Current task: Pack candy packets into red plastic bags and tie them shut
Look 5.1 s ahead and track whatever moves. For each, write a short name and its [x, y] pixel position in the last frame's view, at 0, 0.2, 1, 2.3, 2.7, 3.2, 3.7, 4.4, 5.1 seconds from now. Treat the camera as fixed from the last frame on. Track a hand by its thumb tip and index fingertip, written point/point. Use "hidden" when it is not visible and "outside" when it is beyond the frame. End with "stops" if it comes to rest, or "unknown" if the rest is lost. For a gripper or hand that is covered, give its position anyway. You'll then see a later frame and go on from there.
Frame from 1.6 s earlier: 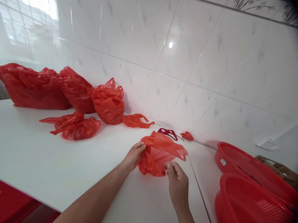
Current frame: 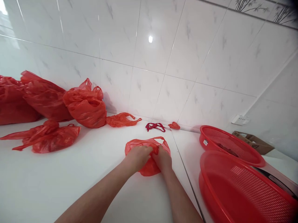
red plastic bag: [149, 157] [147, 154] [146, 153] [145, 151] stops
left hand: [151, 157]/[149, 158] [141, 162]/[142, 155] [125, 151]/[124, 155] [135, 150]/[135, 140] stops
right hand: [155, 153]/[156, 150] [155, 148]/[156, 144] [153, 156]/[158, 149] [145, 155]/[150, 146] stops

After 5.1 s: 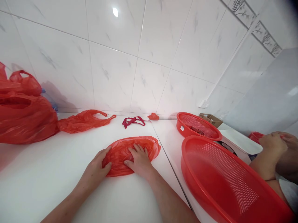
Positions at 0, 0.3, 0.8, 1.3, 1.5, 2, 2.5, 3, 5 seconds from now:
red plastic bag: [126, 155] [127, 156] [126, 155] [127, 155] [127, 156] [130, 157] [133, 166] [130, 166] [123, 192]
left hand: [110, 161]/[110, 146] [116, 164]/[113, 153] [102, 165]/[108, 159] [105, 161]/[110, 151] [106, 164]/[113, 150] [102, 160]/[106, 145] [116, 173]/[126, 161] [120, 171]/[128, 162] [95, 180]/[102, 165]

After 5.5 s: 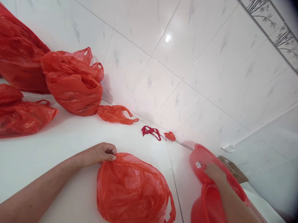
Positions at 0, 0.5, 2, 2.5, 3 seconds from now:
small red basket with white label: [205, 162] [188, 151] [171, 154] stops
left hand: [117, 158]/[114, 160] [118, 154]/[112, 156] [116, 150]/[112, 152] stops

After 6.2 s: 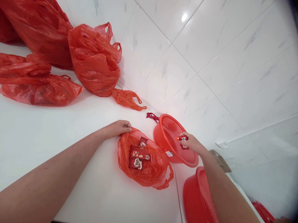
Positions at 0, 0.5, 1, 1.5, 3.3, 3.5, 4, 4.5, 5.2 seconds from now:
red and white candy packets: [184, 141] [175, 147] [167, 156] [171, 153] hidden hidden hidden hidden [183, 148]
small orange-red candy packet: [180, 138] [165, 145] [158, 154] [150, 163] stops
left hand: [135, 131]/[130, 131] [134, 131]/[130, 131] [134, 131]/[131, 132] [134, 131]/[130, 132] [135, 131]/[131, 132] [134, 131]/[131, 132] [134, 132]/[131, 132] [134, 132]/[130, 132] [128, 138]/[126, 129]
right hand: [179, 142]/[180, 139] [170, 150]/[170, 146] [163, 160]/[162, 155] [167, 155]/[164, 150] unknown

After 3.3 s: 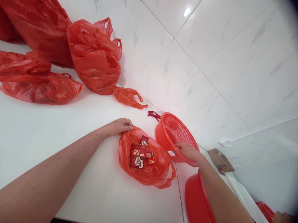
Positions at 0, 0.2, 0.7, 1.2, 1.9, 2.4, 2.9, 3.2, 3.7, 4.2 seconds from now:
red plastic bag: [145, 157] [145, 157] [145, 158] [144, 156] [147, 159] [145, 158] [166, 161] [185, 178] [151, 173] [159, 177]
small red basket with white label: hidden [177, 139] [181, 137] [184, 140] stops
handful of dark red candy packets: [140, 153] [140, 153] [140, 153] [140, 153] [140, 153] [140, 153] [160, 156] [157, 160] [150, 167] hidden
left hand: [136, 130]/[132, 130] [136, 130]/[132, 130] [135, 130]/[132, 130] [135, 130]/[131, 130] [129, 136]/[127, 127] [130, 145]/[131, 133] [148, 119]/[141, 116] [162, 108]/[154, 104] [108, 143]/[111, 126] [151, 164]/[150, 155]

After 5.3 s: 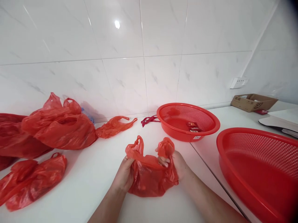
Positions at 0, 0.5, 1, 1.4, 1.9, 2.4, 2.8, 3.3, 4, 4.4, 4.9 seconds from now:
red plastic bag: [150, 172] [148, 178] [158, 172] [158, 173] [156, 177] [159, 173] [160, 170] [163, 165] [158, 160] stops
left hand: [139, 155]/[137, 156] [150, 160]/[143, 162] [157, 172]/[157, 155] [153, 167]/[154, 160] [144, 163]/[143, 170] [152, 167]/[153, 168] [151, 167]/[154, 167] [148, 169]/[145, 180] [129, 155]/[128, 166] stops
right hand: [163, 147]/[166, 159] [145, 170]/[143, 162] [156, 151]/[161, 160] [159, 150]/[160, 156] [155, 162]/[151, 158] [163, 157]/[159, 156] [166, 147]/[161, 145] [178, 144]/[175, 141] stops

